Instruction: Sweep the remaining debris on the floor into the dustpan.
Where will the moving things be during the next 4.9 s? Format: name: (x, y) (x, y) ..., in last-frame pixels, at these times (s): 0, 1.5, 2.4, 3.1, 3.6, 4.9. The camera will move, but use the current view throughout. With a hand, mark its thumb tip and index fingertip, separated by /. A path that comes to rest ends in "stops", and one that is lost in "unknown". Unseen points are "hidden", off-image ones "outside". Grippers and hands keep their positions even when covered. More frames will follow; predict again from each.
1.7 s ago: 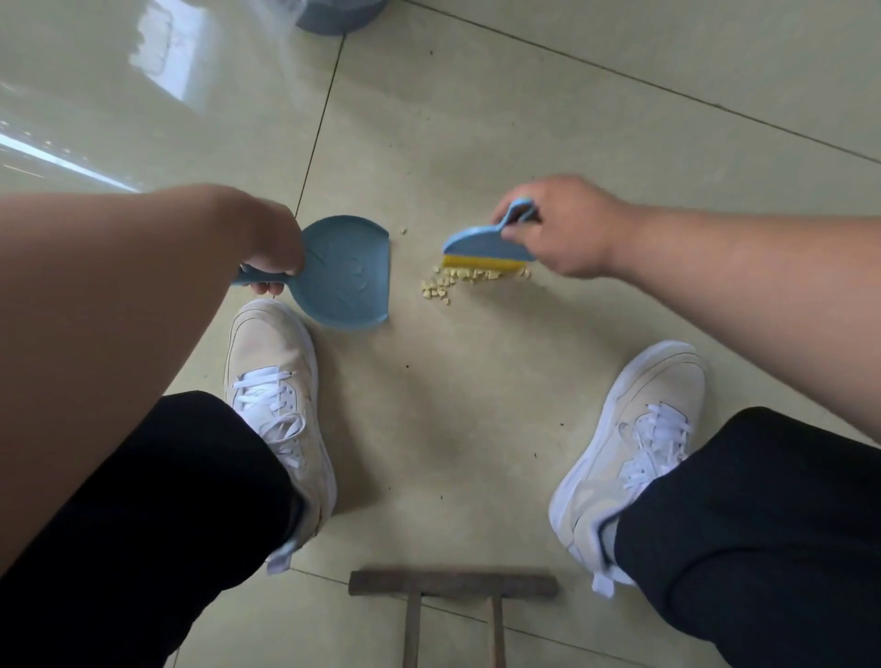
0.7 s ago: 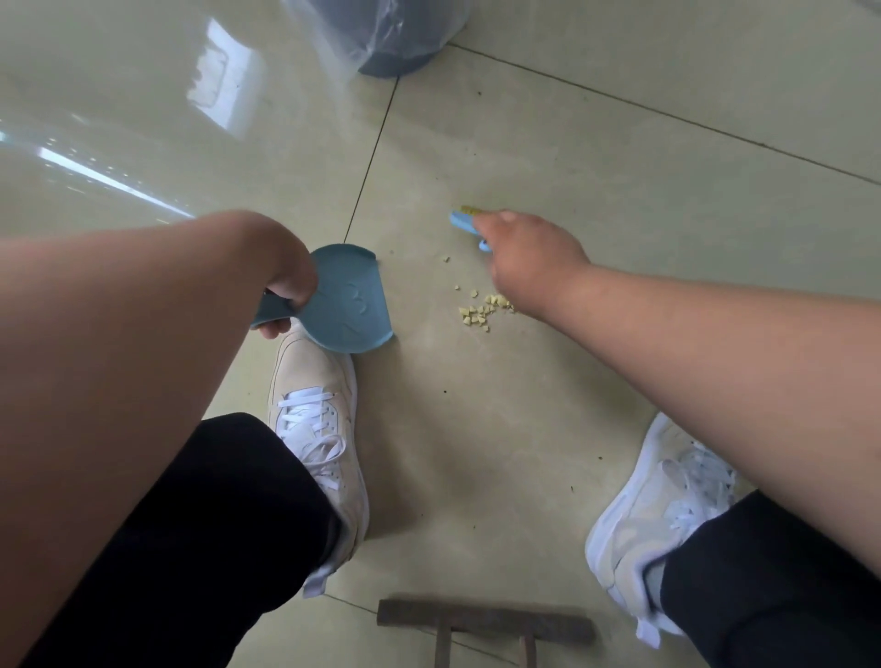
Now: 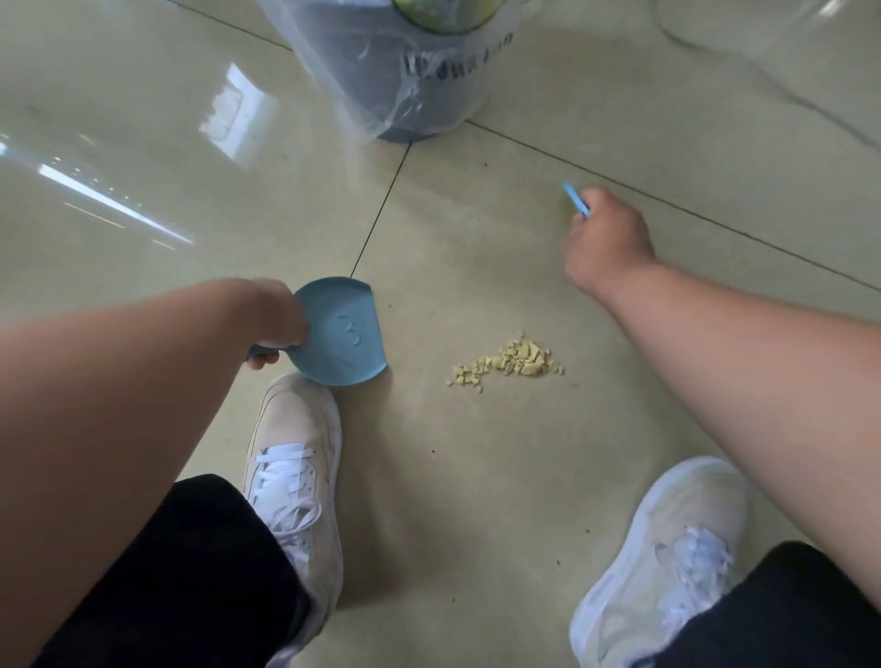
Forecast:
small blue dustpan: (336, 331) (364, 320) (377, 326) (393, 367) (417, 378) (402, 385)
blue hand brush with yellow bristles: (577, 200) (487, 288) (636, 314) (588, 324) (481, 370) (437, 362)
pile of pale yellow debris: (511, 362) (511, 362) (511, 362) (511, 362) hidden (407, 399)
left hand: (277, 332)/(273, 342) (317, 327)/(301, 341) (334, 330)/(357, 280) (338, 369)/(337, 379) (360, 382)/(364, 401) (346, 398)/(336, 411)
right hand: (587, 220)/(583, 214) (527, 317)/(493, 291) (637, 349)/(640, 305) (594, 351)/(598, 302) (464, 407)/(466, 352) (453, 419)/(438, 370)

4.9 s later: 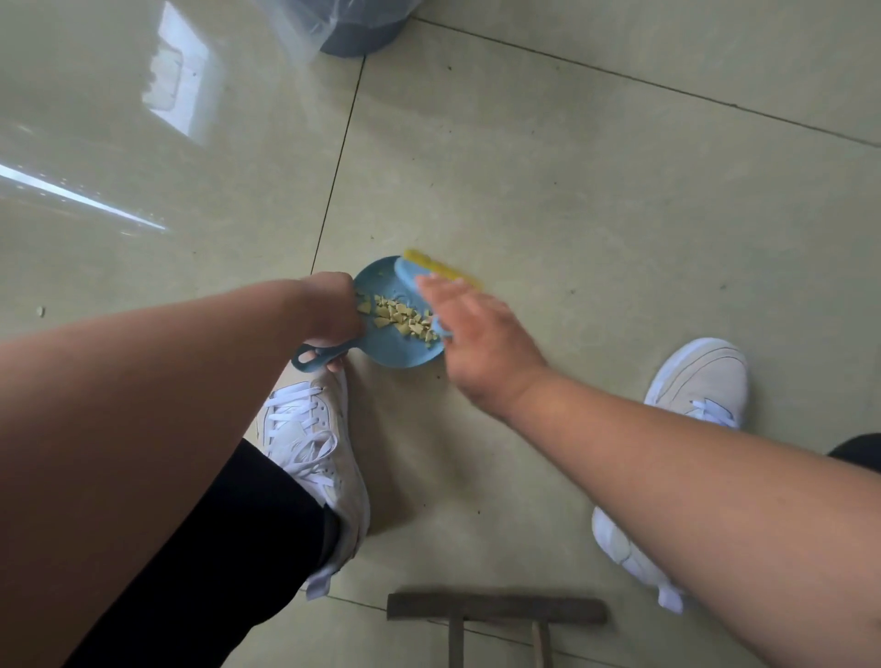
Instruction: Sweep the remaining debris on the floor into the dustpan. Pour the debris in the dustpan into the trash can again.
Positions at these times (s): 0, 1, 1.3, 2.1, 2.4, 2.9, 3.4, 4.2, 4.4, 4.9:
small blue dustpan: (396, 314) (388, 305) (383, 305) (369, 246) (349, 157) outside outside outside (422, 155) (364, 336)
blue hand brush with yellow bristles: (427, 277) (458, 217) (449, 248) (391, 218) (434, 76) outside outside outside (539, 92) (479, 354)
pile of pale yellow debris: (402, 318) (396, 314) (396, 314) (387, 259) (359, 180) outside outside outside outside hidden
left hand: (343, 333)/(335, 349) (334, 330)/(325, 344) (347, 326)/(331, 327) (331, 268)/(322, 279) (288, 179)/(279, 184) outside outside outside (337, 160)/(338, 180) (310, 305)/(317, 315)
right hand: (451, 330)/(429, 288) (475, 251)/(468, 208) (447, 293)/(442, 260) (407, 199)/(400, 188) outside outside outside outside (627, 35)/(595, 34) (495, 322)/(486, 331)

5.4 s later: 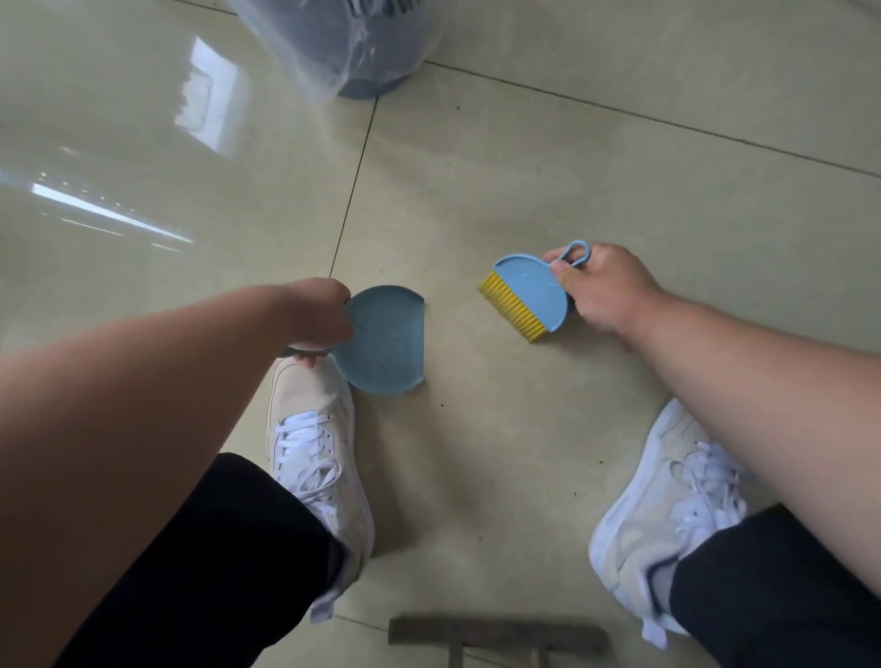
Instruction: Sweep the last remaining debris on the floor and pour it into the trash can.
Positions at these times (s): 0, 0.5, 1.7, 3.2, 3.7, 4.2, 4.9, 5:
small blue dustpan: (379, 340) (385, 351) (405, 333) (386, 326) (396, 330) (444, 319) (453, 319) (456, 317)
blue hand brush with yellow bristles: (526, 295) (519, 418) (579, 282) (492, 172) (469, 283) (515, 268) (581, 192) (619, 181)
left hand: (324, 324)/(334, 334) (334, 341)/(337, 349) (356, 329)/(354, 338) (336, 332)/(339, 342) (353, 330)/(356, 334) (398, 322)/(396, 336) (422, 319)/(415, 329) (423, 319)/(415, 333)
right hand: (554, 263)/(543, 268) (523, 389)/(519, 396) (599, 287)/(600, 303) (510, 196)/(491, 164) (520, 307)/(470, 289) (506, 315)/(501, 279) (588, 212)/(587, 183) (621, 200)/(624, 171)

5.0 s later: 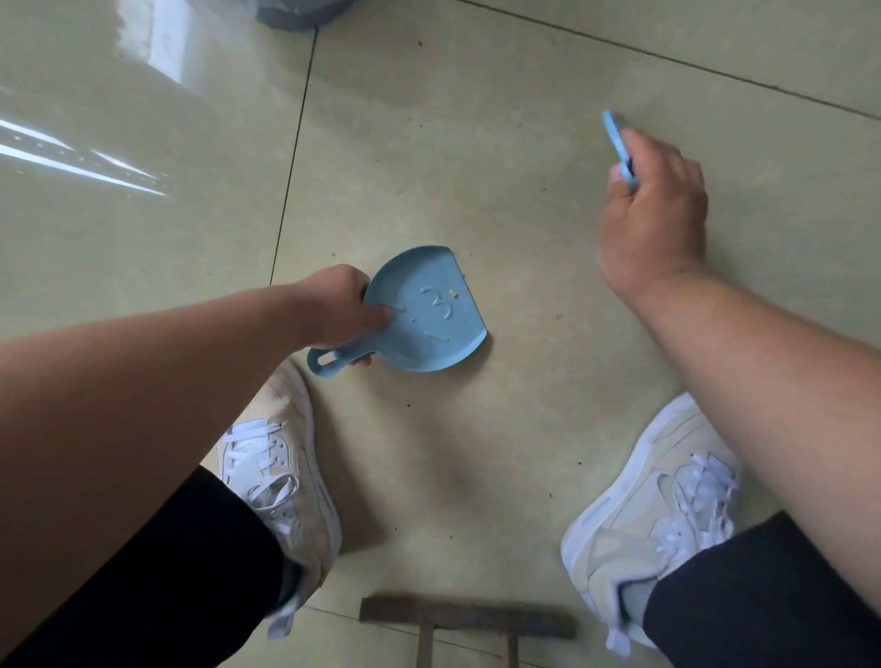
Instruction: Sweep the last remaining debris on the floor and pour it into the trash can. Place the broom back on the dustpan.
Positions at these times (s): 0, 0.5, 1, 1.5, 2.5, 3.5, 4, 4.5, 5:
small blue dustpan: (423, 310) (417, 299) (397, 283) (408, 301) outside hidden hidden outside (625, 251)
blue hand brush with yellow bristles: (618, 147) (409, 294) (637, 139) (424, 263) hidden hidden hidden outside (624, 255)
left hand: (383, 314)/(376, 329) (390, 313)/(381, 336) (357, 297)/(353, 316) (377, 331)/(382, 354) unknown
right hand: (619, 174)/(626, 134) (433, 330)/(418, 294) (636, 158)/(638, 151) (433, 281)/(429, 257) unknown

